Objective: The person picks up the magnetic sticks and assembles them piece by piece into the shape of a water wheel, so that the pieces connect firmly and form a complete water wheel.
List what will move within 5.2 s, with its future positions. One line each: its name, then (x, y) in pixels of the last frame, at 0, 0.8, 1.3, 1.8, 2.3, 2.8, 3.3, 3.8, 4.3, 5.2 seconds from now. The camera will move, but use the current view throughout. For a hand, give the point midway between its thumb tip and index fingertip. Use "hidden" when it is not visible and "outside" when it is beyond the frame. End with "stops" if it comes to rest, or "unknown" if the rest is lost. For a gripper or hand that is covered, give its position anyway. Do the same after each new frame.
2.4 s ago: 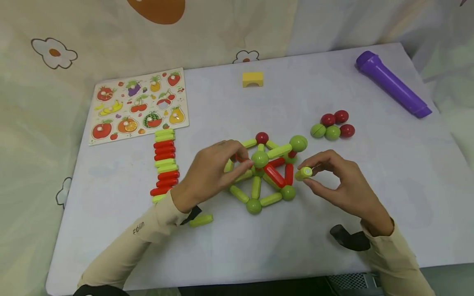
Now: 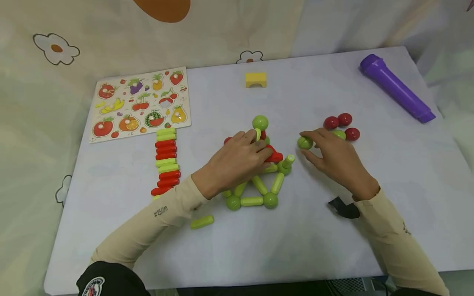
lime green magnetic stick: (202, 222) (202, 222) (202, 222) (229, 199) (269, 182) (264, 177) stops
lime green magnetic stick: (166, 132) (166, 132) (166, 132) (166, 132) (166, 132) (166, 132) (166, 132) (166, 132) (168, 131) (223, 143)
green magnetic ball: (305, 142) (295, 155) stops
left hand: (269, 159) (274, 160) (217, 204) (232, 205) (268, 184) (261, 185) (185, 162) (175, 166) (166, 132) (219, 144)
right hand: (305, 145) (292, 158) (299, 161) (306, 158) (309, 156) (308, 156) (306, 157) stops

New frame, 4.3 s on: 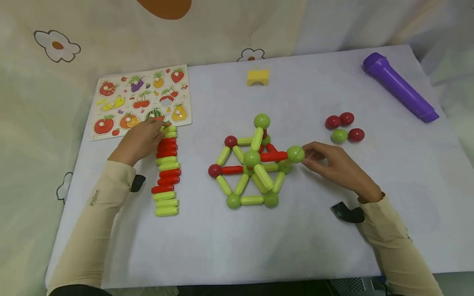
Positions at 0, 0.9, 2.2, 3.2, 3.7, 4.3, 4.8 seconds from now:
lime green magnetic stick: (169, 129) (223, 142) (274, 197) (275, 196) (275, 196) hidden hidden
green magnetic ball: (339, 136) (339, 136) (339, 136) (338, 132) (319, 149) (277, 193) (277, 194)
left hand: (166, 130) (219, 143) (262, 173) (264, 173) (265, 173) (264, 173) (229, 147)

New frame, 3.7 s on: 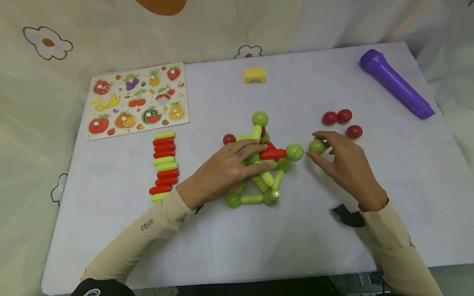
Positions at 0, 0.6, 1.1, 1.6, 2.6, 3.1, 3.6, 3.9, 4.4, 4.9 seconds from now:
lime green magnetic stick: (164, 136) (164, 136) (164, 136) (168, 135) (228, 132) stops
red magnetic stick: (164, 141) (164, 141) (164, 141) (164, 141) (164, 141) (174, 131) (182, 124) (229, 134) (237, 139) (236, 140)
green magnetic ball: (318, 146) (278, 192) stops
left hand: (265, 172) (264, 171) (229, 146) (171, 134) (231, 134) (188, 129) (188, 127) (225, 128) (235, 137) (219, 132)
right hand: (314, 150) (280, 199) (286, 195) (296, 188) (307, 171) (305, 172) (306, 171) (306, 171) (317, 162) (352, 136)

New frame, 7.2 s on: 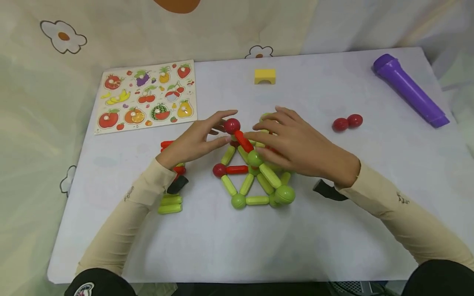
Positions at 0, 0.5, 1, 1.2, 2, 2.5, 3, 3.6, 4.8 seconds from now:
magnetic stick-and-ball wheel: (256, 167) (257, 166) (258, 157) (263, 153) stops
lime green magnetic stick: (295, 161) (295, 161) (282, 131) (271, 121) (272, 122) hidden hidden hidden hidden
lime green magnetic stick: (270, 176) (270, 176) (279, 154) (285, 141) stops
lime green magnetic stick: hidden (233, 137) (222, 145) (226, 161) hidden hidden hidden hidden hidden
red magnetic stick: (167, 144) (167, 144) (167, 144) (167, 144) hidden hidden (176, 145) (208, 126) (281, 162)
green magnetic ball: (302, 151) (302, 151) (281, 118) (268, 109) (266, 109) (279, 111) stops
green magnetic ball: (284, 195) (284, 195) (301, 160) (306, 137) (309, 141) stops
red magnetic ball: (232, 126) (232, 125) (217, 136) (222, 153) stops
left hand: (235, 128) (226, 161) (229, 179) (239, 194) (235, 126) (240, 123) (178, 137) (210, 124) (232, 139)
right hand: (256, 149) (291, 197) (293, 175) (301, 155) (298, 111) (278, 122) (295, 121) (337, 112) (283, 168)

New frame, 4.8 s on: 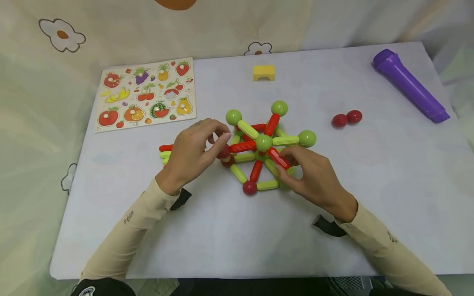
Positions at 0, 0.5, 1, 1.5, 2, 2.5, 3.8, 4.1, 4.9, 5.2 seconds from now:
red magnetic stick: (166, 148) (173, 141) (180, 135) (255, 154) (286, 167) (296, 174) (291, 180) (291, 180) (291, 180) hidden
red magnetic ball: (339, 121) (339, 121) (339, 121) (339, 121) (339, 121) (339, 121) hidden hidden (311, 167) (294, 176)
left hand: (230, 136) (184, 138) (188, 136) (260, 155) (287, 167) (286, 164) (282, 161) stops
right hand: (282, 165) (306, 168) (325, 149) (295, 157) (284, 168) (295, 180) (337, 125) (336, 126) (316, 170) (300, 180)

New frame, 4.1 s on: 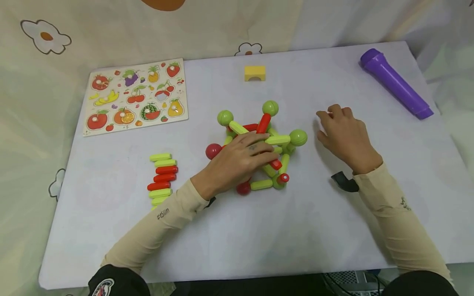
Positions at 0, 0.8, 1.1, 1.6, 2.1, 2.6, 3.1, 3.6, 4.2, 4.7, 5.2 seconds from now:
lime green magnetic stick: (161, 157) (161, 157) (161, 157) (161, 155) (162, 153) (207, 162) (250, 164) stops
lime green magnetic stick: (165, 163) (165, 163) (165, 163) (165, 163) (165, 163) (165, 163) (165, 163) (165, 163) (171, 161) (177, 150) (220, 177)
red magnetic ball: hidden (303, 166) (286, 175) stops
left hand: (274, 159) (274, 160) (274, 160) (196, 137) (164, 151) (213, 174) (252, 172) (231, 181) (175, 162) (179, 153) (222, 183)
right hand: (326, 124) (308, 169) (292, 179) (306, 169) (309, 164) (312, 157) stops

